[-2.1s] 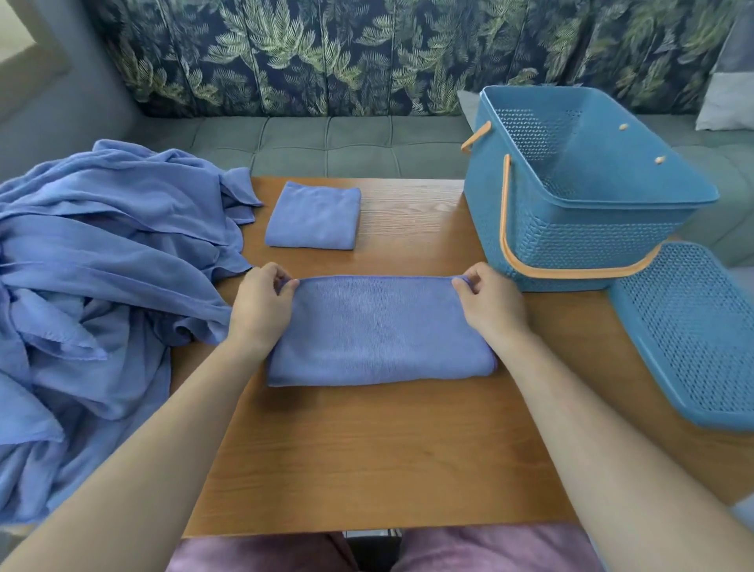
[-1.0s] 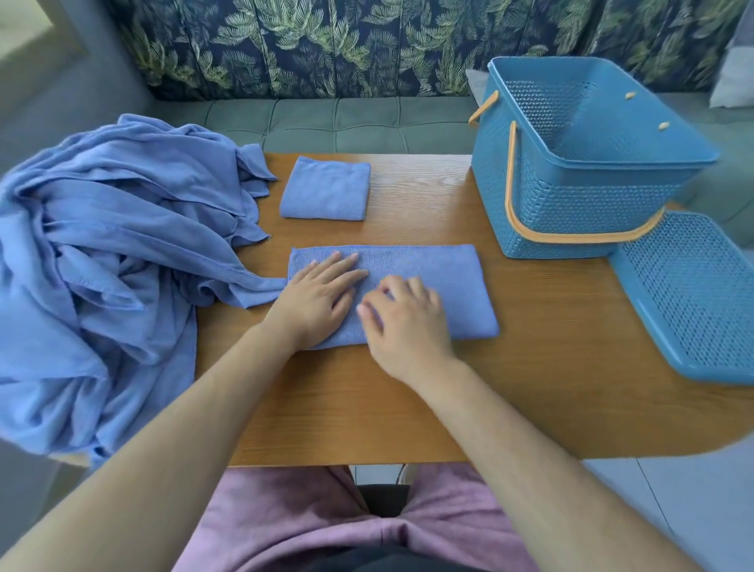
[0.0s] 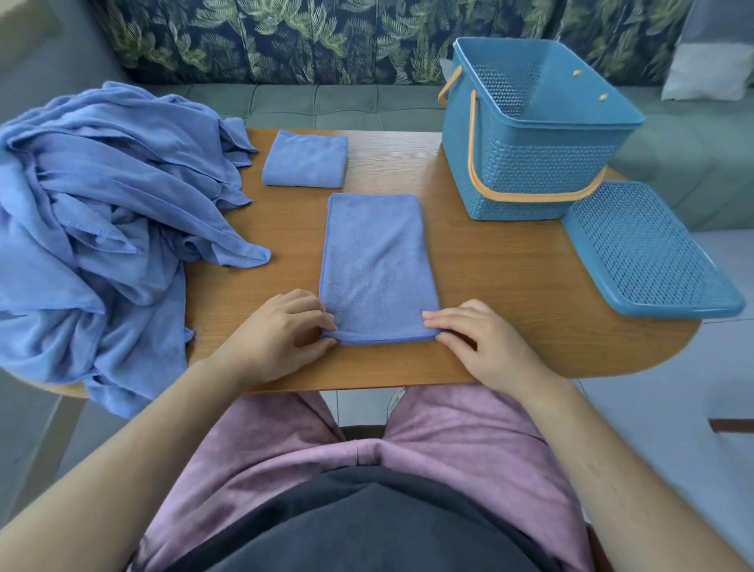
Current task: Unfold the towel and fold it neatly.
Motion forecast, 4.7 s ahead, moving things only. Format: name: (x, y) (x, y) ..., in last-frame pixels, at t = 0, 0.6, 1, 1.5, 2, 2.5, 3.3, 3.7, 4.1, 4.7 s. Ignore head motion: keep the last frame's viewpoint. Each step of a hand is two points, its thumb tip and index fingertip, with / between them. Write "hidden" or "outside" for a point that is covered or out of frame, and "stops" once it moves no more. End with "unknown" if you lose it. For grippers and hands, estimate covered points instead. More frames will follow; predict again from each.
blue towel: (377, 269) (381, 261) (381, 249) (381, 239) (391, 222) (399, 169) (405, 159) stops
blue towel: hidden hidden hidden hidden hidden hidden hidden (118, 156) (91, 164) (151, 157)
left hand: (333, 339)/(332, 331) (326, 222)/(338, 220) (346, 223)/(348, 214) (377, 241)/(376, 217) (384, 226)/(377, 204) (393, 174)/(386, 156) (326, 127)/(326, 133) (94, 145)/(89, 131) (38, 130)/(47, 134) (120, 110)/(144, 81)
right hand: (438, 333)/(427, 320) (439, 256)/(436, 246) (428, 227)/(412, 223) (385, 235)/(380, 210) (392, 240)/(395, 220) (401, 182)/(402, 166) (340, 141)/(330, 109) (148, 156)/(127, 121) (125, 132)/(126, 149) (191, 92)/(192, 101)

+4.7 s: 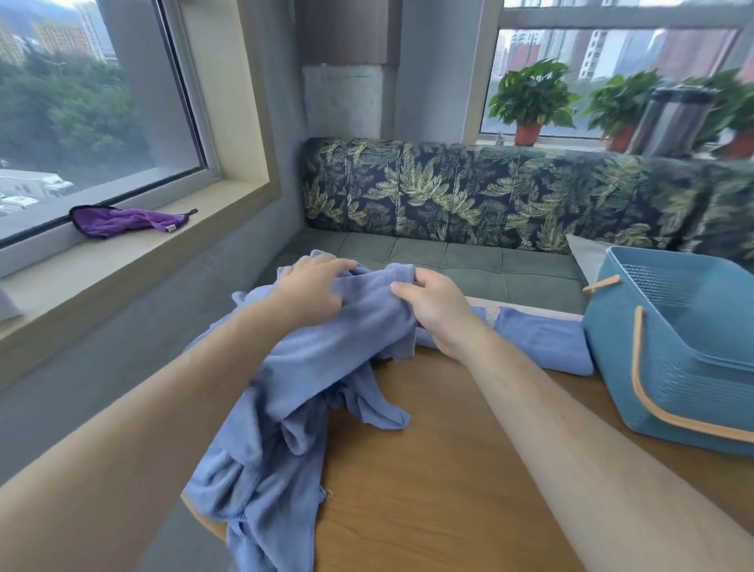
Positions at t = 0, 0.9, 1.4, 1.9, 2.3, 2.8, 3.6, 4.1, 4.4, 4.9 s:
blue towel: (348, 330) (512, 401) (520, 402) (513, 398) (520, 405) (526, 345) (561, 369) (550, 245) (540, 281) (505, 429)
left hand: (337, 294)/(357, 273) (516, 359)/(504, 365) (524, 341)/(506, 349) (518, 322)/(523, 325) (534, 334)/(523, 353) (427, 214)/(425, 224) (445, 180)/(441, 170) (441, 137)/(439, 142) (429, 247)/(434, 246) (417, 470)/(411, 476)
right hand: (393, 289)/(390, 294) (564, 342)/(555, 333) (592, 350)/(594, 339) (550, 323)/(545, 324) (558, 338)/(549, 339) (666, 268)/(675, 262) outside (732, 167)/(716, 162) (687, 286)/(672, 279) (623, 544)/(611, 544)

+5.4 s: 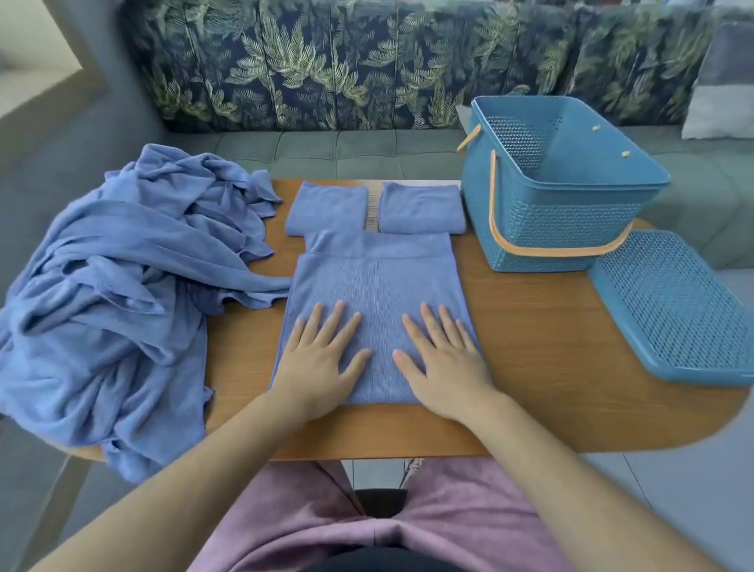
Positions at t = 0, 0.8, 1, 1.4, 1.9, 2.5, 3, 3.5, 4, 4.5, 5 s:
blue towel: (377, 316) (384, 381) (384, 384) (385, 379) (387, 376) (380, 340) (382, 267) (381, 288) (391, 190) (389, 335) (390, 311)
left hand: (366, 353)/(356, 313) (337, 300)/(331, 298) (325, 305)/(315, 306) (313, 293)/(313, 293) (322, 289)/(320, 283) (297, 237)/(298, 237) (232, 171)/(230, 172) (250, 146)/(246, 149) (266, 177)/(270, 177) (298, 303)/(304, 301) (316, 277)/(315, 267)
right hand: (400, 352)/(409, 312) (436, 304)/(429, 294) (447, 307)/(449, 303) (454, 296)/(456, 294) (449, 289)/(448, 289) (471, 259)/(471, 257) (531, 197)/(534, 170) (519, 155)/(523, 168) (522, 185)/(516, 188) (489, 312)/(484, 313) (473, 283)/(474, 277)

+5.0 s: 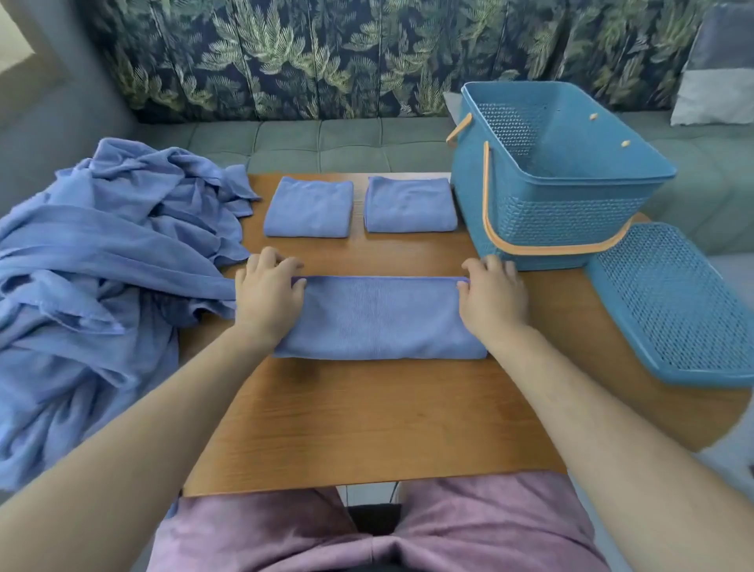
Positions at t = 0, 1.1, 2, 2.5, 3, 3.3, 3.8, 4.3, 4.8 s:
blue towel: (379, 317) (381, 332) (393, 334) (387, 306) (360, 260) (310, 185) (305, 200) stops
left hand: (298, 283)/(298, 271) (331, 386)/(335, 384) (339, 316)/(360, 326) (372, 292)/(370, 272) (341, 252)/(338, 221) (290, 178)/(290, 155) (301, 186)/(297, 171) (285, 177)/(287, 156) (34, 216)/(47, 201)
right hand: (466, 284)/(468, 278) (428, 424)/(402, 409) (454, 328)/(434, 322) (416, 299)/(421, 271) (388, 257)/(391, 219) (333, 184)/(337, 155) (318, 189)/(320, 165) (305, 187)/(298, 163) (65, 217)/(59, 209)

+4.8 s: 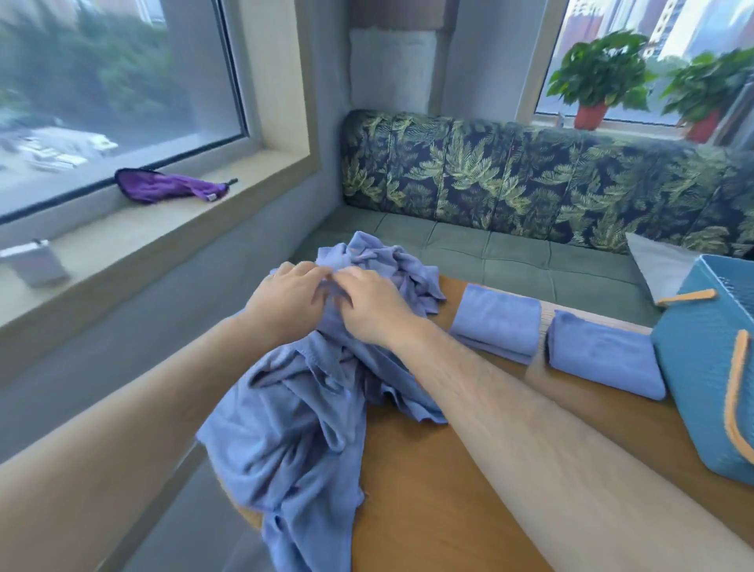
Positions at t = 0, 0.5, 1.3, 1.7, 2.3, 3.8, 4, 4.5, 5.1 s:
blue towel with lettering: (342, 309) (342, 312) (540, 441) (544, 439) (585, 405) (601, 338) (631, 282) (539, 454) (535, 444)
left hand: (322, 290)/(325, 278) (336, 277)/(330, 263) (575, 484)/(561, 477) (572, 449)/(565, 454) (501, 295)/(491, 298) (513, 209)/(503, 213) (516, 188)/(515, 184) (433, 500)/(443, 504) (528, 480)/(514, 431)
right hand: (337, 294)/(331, 286) (363, 265)/(366, 266) (624, 487)/(632, 522) (633, 451)/(639, 474) outside outside outside outside (556, 493)/(561, 453)

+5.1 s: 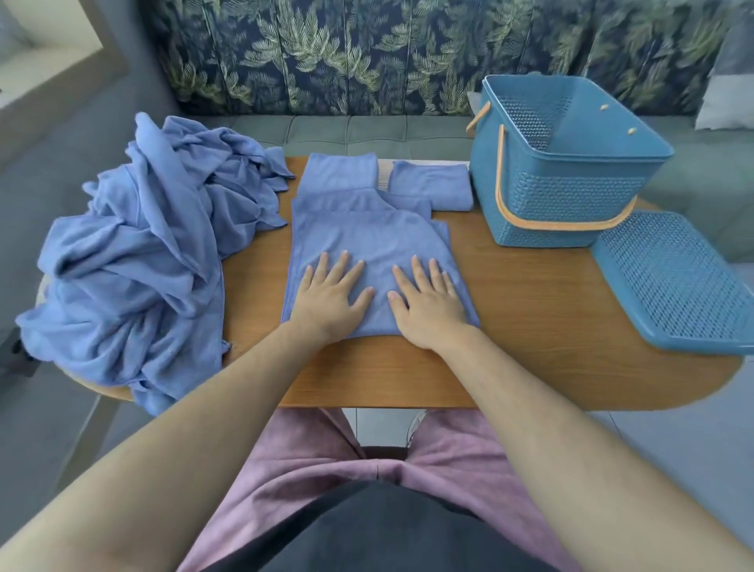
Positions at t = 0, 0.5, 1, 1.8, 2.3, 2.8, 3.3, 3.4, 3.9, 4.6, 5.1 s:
blue towel with lettering: (377, 265) (383, 322) (383, 334) (381, 319) (383, 284) (390, 214) (391, 201) (383, 224) (380, 149) (380, 280) (376, 267)
left hand: (371, 290)/(361, 262) (370, 331)/(362, 304) (329, 264)/(324, 261) (314, 239)/(315, 241) (300, 201)/(306, 205) (283, 132)/(273, 126) (247, 75)/(226, 63) (257, 92)/(237, 75) (261, 110)/(262, 110) (297, 250)/(294, 254) (308, 229)/(305, 234)
right hand: (393, 292)/(398, 266) (409, 332)/(411, 302) (444, 269)/(448, 264) (437, 236)/(439, 240) (451, 199)/(456, 203) (490, 123)/(497, 119) (545, 67)/(550, 53) (516, 95)/(525, 64) (498, 117)/(494, 112) (468, 263)/(466, 259) (446, 233)/(445, 237)

